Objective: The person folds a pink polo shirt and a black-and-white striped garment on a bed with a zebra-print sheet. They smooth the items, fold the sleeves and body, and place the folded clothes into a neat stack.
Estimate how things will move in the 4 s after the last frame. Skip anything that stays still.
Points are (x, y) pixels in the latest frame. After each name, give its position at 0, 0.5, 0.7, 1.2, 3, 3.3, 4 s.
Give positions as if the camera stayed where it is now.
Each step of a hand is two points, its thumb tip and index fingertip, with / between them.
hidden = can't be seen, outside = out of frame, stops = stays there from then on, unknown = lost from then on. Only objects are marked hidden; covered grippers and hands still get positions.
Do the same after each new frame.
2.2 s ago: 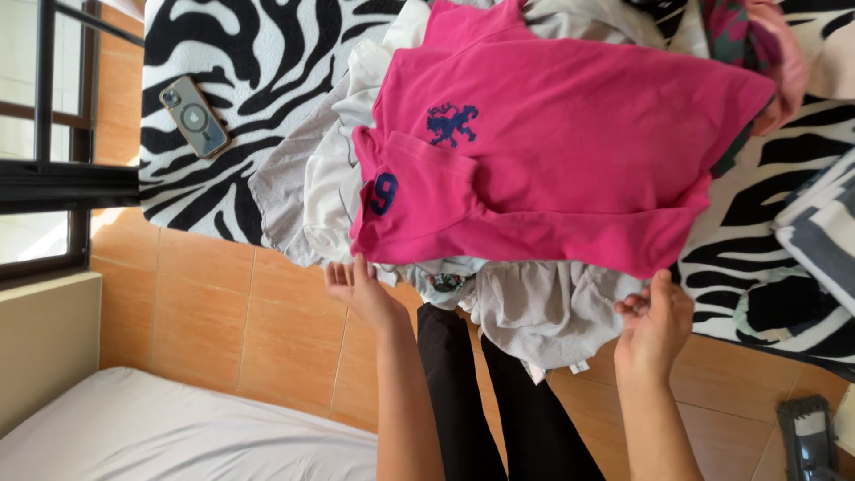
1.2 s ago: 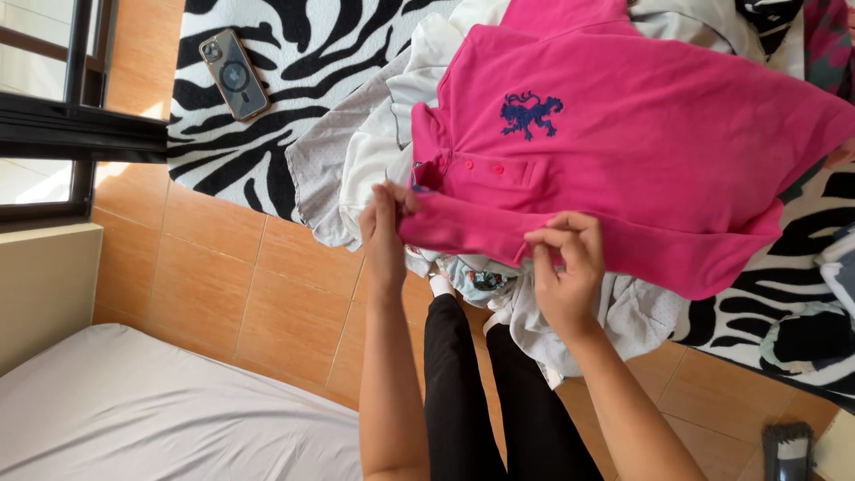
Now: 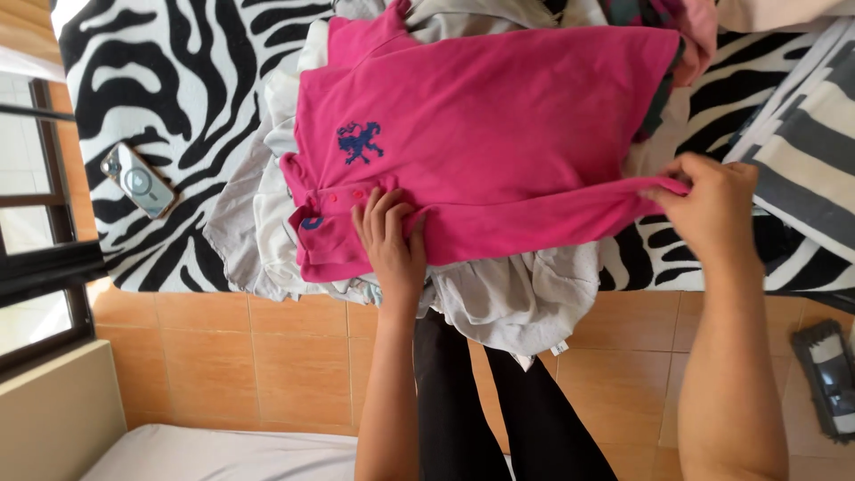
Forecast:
pink polo shirt: (474, 147) (474, 145) (479, 147) (490, 144) (481, 154) outside (450, 118)
left hand: (420, 220)/(411, 209) (495, 240)/(488, 228) (479, 241)/(486, 248) (497, 241)/(484, 235) (352, 107)/(330, 68) unknown
right hand: (642, 203)/(663, 189) (613, 222)/(596, 229) (647, 230)/(649, 241) (630, 195)/(648, 171) (620, 139)/(604, 92) (698, 100)/(678, 52) (597, 242)/(602, 220)

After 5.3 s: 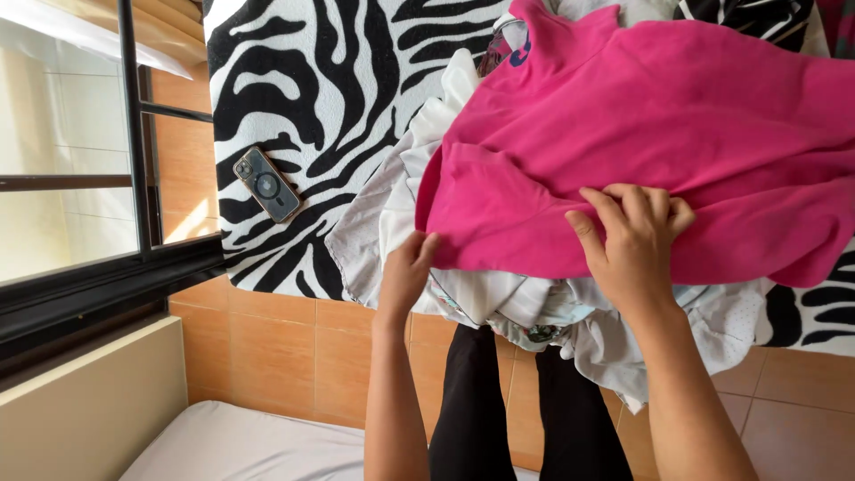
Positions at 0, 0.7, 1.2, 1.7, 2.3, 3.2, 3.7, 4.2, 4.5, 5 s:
pink polo shirt: (641, 154) (650, 169) (639, 173) (711, 175) (670, 178) (670, 191) (659, 185) (708, 162) (689, 170) (678, 171)
left hand: (426, 231)/(423, 242) (555, 232)/(534, 203) (717, 308)/(711, 235) (689, 278)/(661, 249) (594, 273)/(601, 275) (687, 300)/(684, 338) (774, 90)/(779, 63) (771, 59)/(764, 24) (764, 222)/(764, 196) (735, 302)/(754, 284)
right hand: (562, 223)/(580, 196) (686, 228)/(712, 208) (830, 295)/(838, 292) (841, 247)/outside (819, 268)/(802, 288) (854, 293)/(840, 314) (833, 159)/outside outside (822, 224)/(831, 212) outside

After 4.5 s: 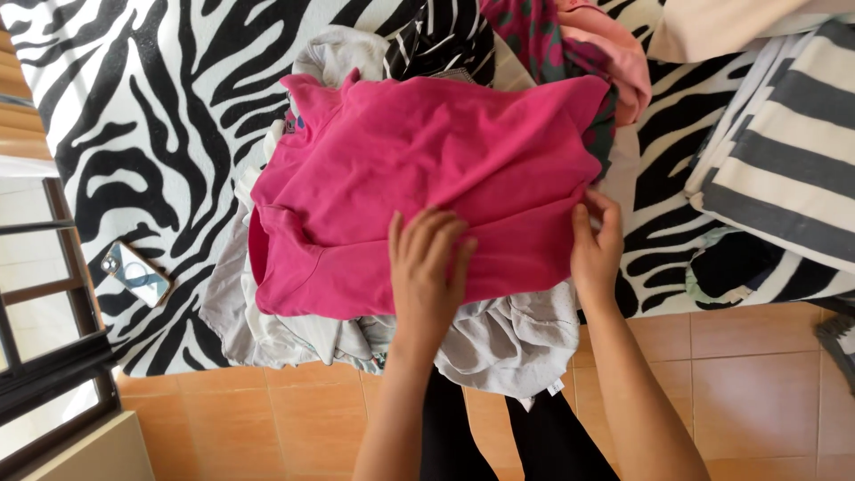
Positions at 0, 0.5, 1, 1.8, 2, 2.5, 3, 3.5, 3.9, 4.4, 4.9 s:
pink polo shirt: (427, 194) (427, 194) (426, 212) (436, 207) (438, 210) (440, 226) (432, 240) (425, 262) (416, 244) (415, 229) (390, 239)
left hand: (466, 233)/(452, 213) (485, 303)/(495, 283) (512, 374)/(502, 364) (391, 279)/(359, 258) (343, 302)/(335, 277) (354, 380)/(301, 349) (298, 384)/(285, 379) (267, 407)/(254, 403) (253, 288)/(205, 257) (292, 320)/(302, 306) (235, 300)/(225, 297)
right hand: (575, 206)/(583, 193) (630, 290)/(642, 276) (581, 255)/(581, 245) (567, 284)/(580, 266) (598, 296)/(599, 294) (596, 324)/(594, 318) (525, 329)/(517, 319) (575, 373)/(594, 359) (637, 272)/(647, 267) (421, 320)/(427, 311) (365, 324)/(356, 310)

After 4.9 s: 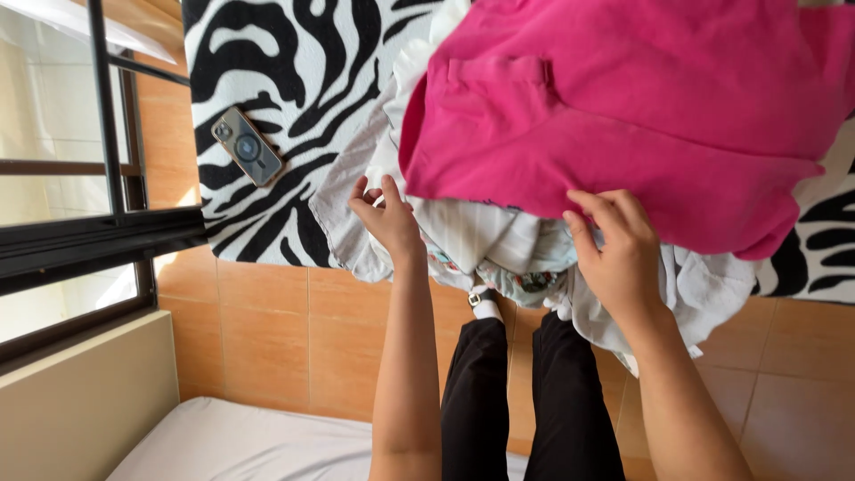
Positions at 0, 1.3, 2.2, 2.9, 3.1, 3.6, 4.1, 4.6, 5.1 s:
pink polo shirt: (621, 118) (640, 101) (653, 89) (679, 93) (668, 89) (660, 100) (638, 132) (611, 161) (606, 147)
left hand: (388, 171)/(372, 169) (454, 116)/(441, 104) (740, 177)/(737, 128) (728, 99)/(731, 40) (697, 77)/(680, 14) (737, 25)/outside (581, 9)/(591, 2) (500, 140)/(512, 98) (450, 86)/(421, 91)
right hand: (570, 208)/(569, 188) (615, 200)/(603, 194) (820, 209)/(822, 214) (741, 108)/(778, 52) (725, 101)/(768, 44) (750, 29)/outside (793, 97)/(802, 82) (772, 203)/(763, 185) (519, 142)/(517, 109)

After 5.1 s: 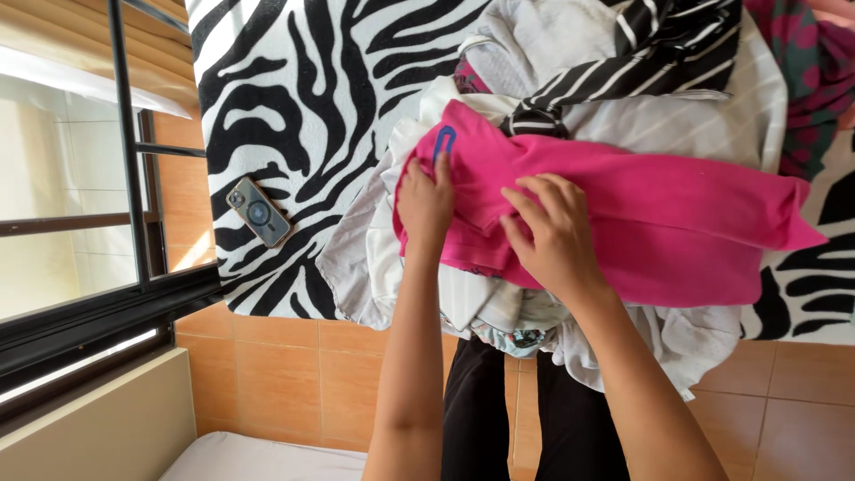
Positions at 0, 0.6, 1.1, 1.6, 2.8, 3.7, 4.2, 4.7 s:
pink polo shirt: (594, 218) (585, 199) (581, 203) (578, 198) (582, 198) stops
left hand: (447, 158)/(419, 160) (418, 210)/(418, 189) (423, 197)/(450, 175) (444, 125)/(451, 110) (453, 197)/(447, 159) (425, 147)/(420, 160) (417, 115)/(412, 108) (473, 238)/(472, 237)
right hand: (513, 218)/(509, 191) (513, 212)/(508, 200) (498, 205)/(506, 183) (495, 158)/(499, 133) (518, 170)/(519, 172) (516, 138)/(532, 140) (506, 155)/(499, 138) (532, 232)/(537, 227)

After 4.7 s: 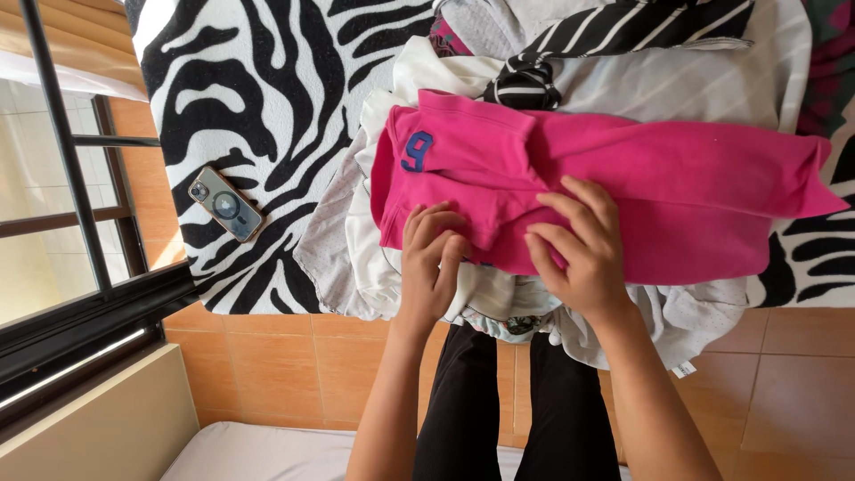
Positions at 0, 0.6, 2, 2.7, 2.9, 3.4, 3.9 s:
pink polo shirt: (588, 198) (601, 189) (687, 216) (493, 204) (478, 181) (472, 180) (657, 151)
left hand: (467, 242)/(466, 239) (716, 247)/(706, 183) (809, 320)/outside (389, 252)/(349, 261) (461, 217)/(416, 191) (418, 234)/(429, 191) (460, 163)/(551, 155)
right hand: (531, 231)/(537, 225) (774, 164)/(795, 136) outside (460, 172)/(453, 142) (505, 223)/(528, 185) (511, 248)/(516, 229) (624, 330)/(591, 290)

